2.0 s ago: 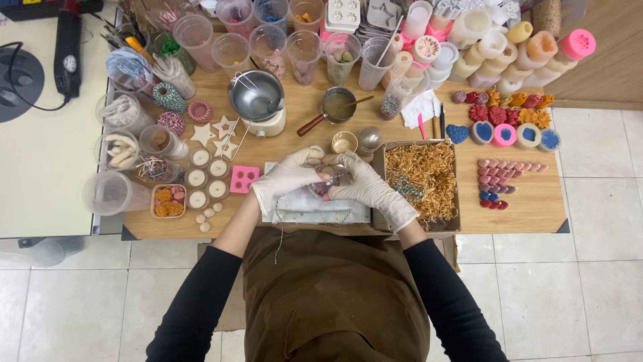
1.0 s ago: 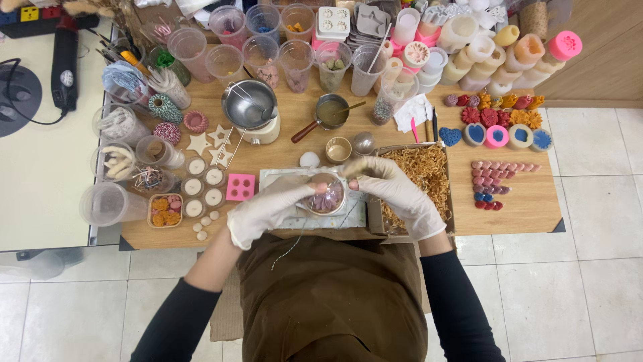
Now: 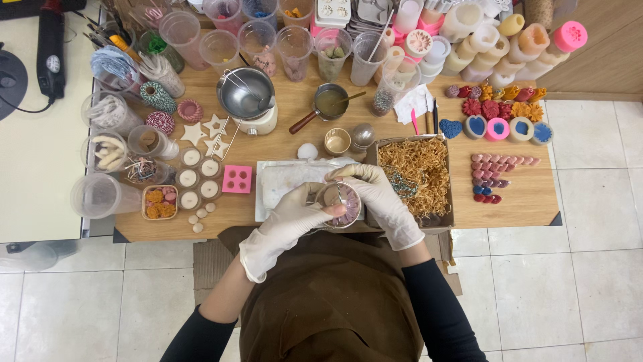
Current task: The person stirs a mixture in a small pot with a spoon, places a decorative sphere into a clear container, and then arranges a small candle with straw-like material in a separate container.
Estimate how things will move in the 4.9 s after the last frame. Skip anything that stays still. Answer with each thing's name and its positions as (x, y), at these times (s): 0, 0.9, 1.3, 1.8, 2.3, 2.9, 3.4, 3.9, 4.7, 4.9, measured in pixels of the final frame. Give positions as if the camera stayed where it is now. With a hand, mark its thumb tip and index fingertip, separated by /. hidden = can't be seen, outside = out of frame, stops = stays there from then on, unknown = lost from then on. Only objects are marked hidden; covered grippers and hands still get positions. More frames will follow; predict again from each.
purple flower candle in clear domed container: (339, 204) (299, 178) (295, 174) (304, 179) (306, 182) (311, 189) (311, 191) (313, 195) (303, 184) (302, 183)
piece of green and white twine: (337, 191) (296, 210) (295, 208) (297, 217) (295, 214) (313, 192) (313, 193) (316, 198) (304, 187) (303, 186)
left hand: (343, 209)/(332, 194) (299, 173)/(298, 171) (294, 171)/(289, 160) (303, 175)/(305, 165) (303, 176)/(307, 172) (306, 184)/(312, 186) (306, 184)/(310, 189) (310, 194)/(303, 185) (304, 184)/(296, 168) (296, 179)/(290, 168)
right hand: (339, 181)/(334, 179) (314, 223)/(310, 215) (300, 252)/(303, 239) (302, 215)/(296, 196) (317, 193)/(308, 189) (331, 187)/(324, 190) (327, 190)/(322, 189) (332, 177)/(332, 191) (323, 188)/(317, 167) (309, 214)/(305, 160)

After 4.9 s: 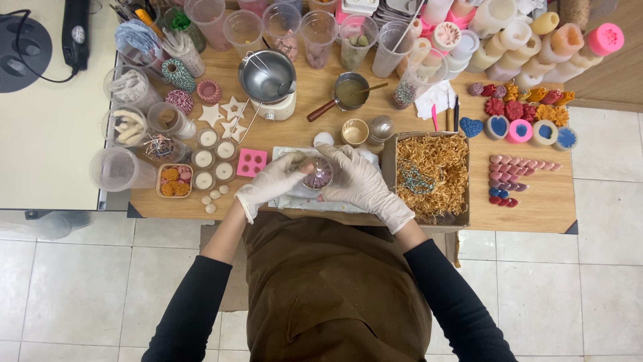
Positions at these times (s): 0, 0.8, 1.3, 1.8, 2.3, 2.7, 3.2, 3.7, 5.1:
piece of green and white twine: (316, 176) (291, 176) (315, 173) (314, 175) (315, 174) (315, 175) (316, 162) (320, 164) (324, 164)
left hand: (310, 169)/(304, 158) (282, 180)/(275, 159) (315, 199)/(309, 153) (301, 198)/(300, 150) (262, 166)/(253, 172) (280, 151)/(292, 148) (322, 165)/(327, 155) (318, 168)/(326, 160) (314, 170)/(320, 155)
right hand: (322, 205)/(321, 150) (331, 192)/(324, 151) (339, 174)/(339, 169) (341, 173)/(342, 168) (360, 161)/(357, 157) (351, 166)/(351, 158) (323, 160)/(323, 154) (341, 154)/(328, 138) (331, 164)/(327, 162)

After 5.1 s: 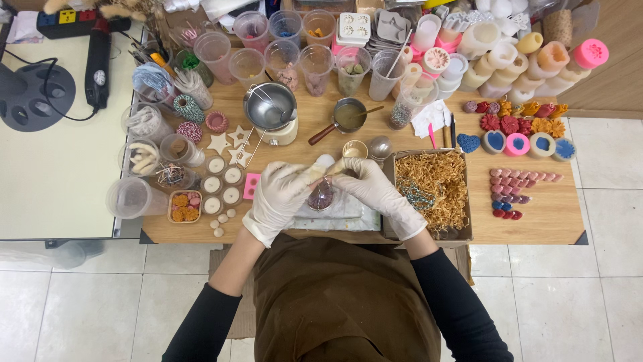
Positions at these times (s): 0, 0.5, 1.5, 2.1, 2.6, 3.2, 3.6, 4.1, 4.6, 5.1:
piece of green and white twine: (325, 180) (319, 186) stops
left hand: (315, 185)/(320, 171) (293, 213)/(290, 204) (308, 223)/(292, 201) (300, 194)/(297, 175) (304, 189)/(303, 183) (295, 200)/(312, 165) (308, 201)/(315, 174) (310, 202)/(312, 176) (305, 204)/(309, 172) (308, 188)/(307, 182)
right hand: (332, 180)/(328, 178) (348, 169)/(345, 166) (350, 178)/(346, 159) (341, 204)/(331, 177) (329, 197)/(331, 190) (341, 210)/(341, 203) (333, 215)/(331, 207) (331, 218)/(328, 208) (334, 215)/(330, 206) (333, 199)/(336, 193)

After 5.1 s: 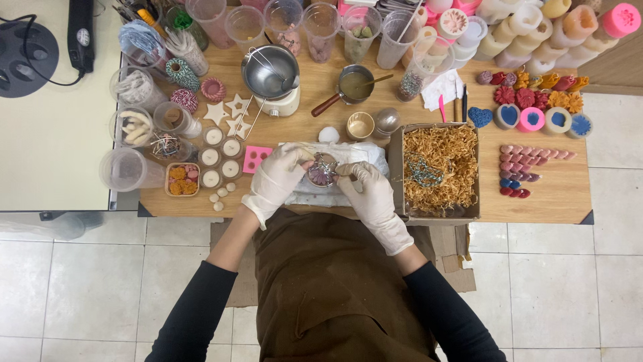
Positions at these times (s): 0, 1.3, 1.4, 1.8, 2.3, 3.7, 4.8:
left hand: (312, 166)/(311, 159) (313, 163)/(316, 158) (313, 164)/(319, 157) (318, 166)/(322, 160) (320, 161)/(320, 157) (322, 171)/(325, 165) (322, 169)/(320, 165)
right hand: (339, 178)/(342, 171) (349, 166)/(345, 165) (346, 163)/(342, 161) (341, 159)/(340, 154) (341, 152)/(343, 152) (330, 164)/(326, 162) (332, 168)/(336, 164)

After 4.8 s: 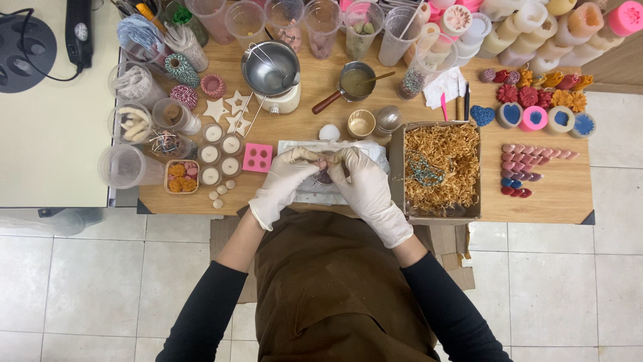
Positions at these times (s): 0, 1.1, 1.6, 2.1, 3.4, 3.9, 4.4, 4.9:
left hand: (321, 166)/(319, 162) (321, 168)/(319, 160) (323, 166)/(318, 161) (320, 171)/(316, 164) (308, 176)/(306, 167) (335, 177)/(330, 170) (330, 166)/(324, 154) (335, 171)/(327, 155)
right hand: (331, 165)/(335, 161) (332, 172)/(331, 161) (333, 166)/(330, 160) (342, 163)/(343, 159) (348, 180)/(350, 164) (337, 181)/(338, 163) (344, 176)/(341, 172) (344, 176)/(343, 174)

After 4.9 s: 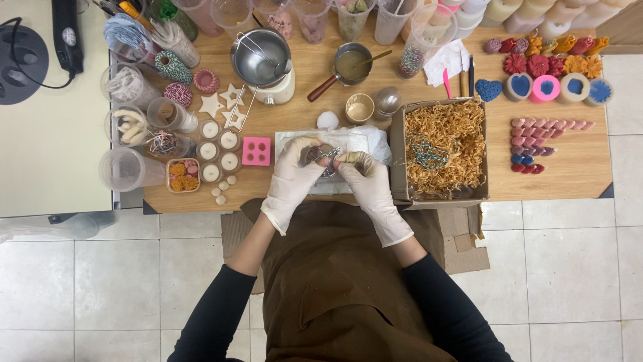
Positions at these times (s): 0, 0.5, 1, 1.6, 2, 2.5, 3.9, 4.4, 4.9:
purple flower candle in clear domed container: (321, 161) (321, 160) (321, 159) (321, 158) (316, 159) (235, 162) (73, 209) (77, 212) hidden
piece of green and white twine: (328, 156) (323, 156) (322, 156) (321, 156) (317, 157) (239, 159) (69, 206) (75, 210) hidden
left hand: (328, 160)/(319, 144) (328, 167)/(317, 144) (327, 174)/(313, 144) (328, 184)/(303, 134) (326, 175)/(306, 140) (256, 179)/(221, 142) (101, 209)/(43, 215) (109, 210)/(49, 224) (124, 226)/(108, 208)
right hand: (339, 164)/(337, 163) (344, 168)/(342, 166) (345, 172)/(344, 167) (348, 169)/(346, 163) (351, 173)/(348, 166) (343, 182)/(337, 173) (333, 192)/(327, 184) (327, 203)/(322, 196) (354, 195)/(347, 185)

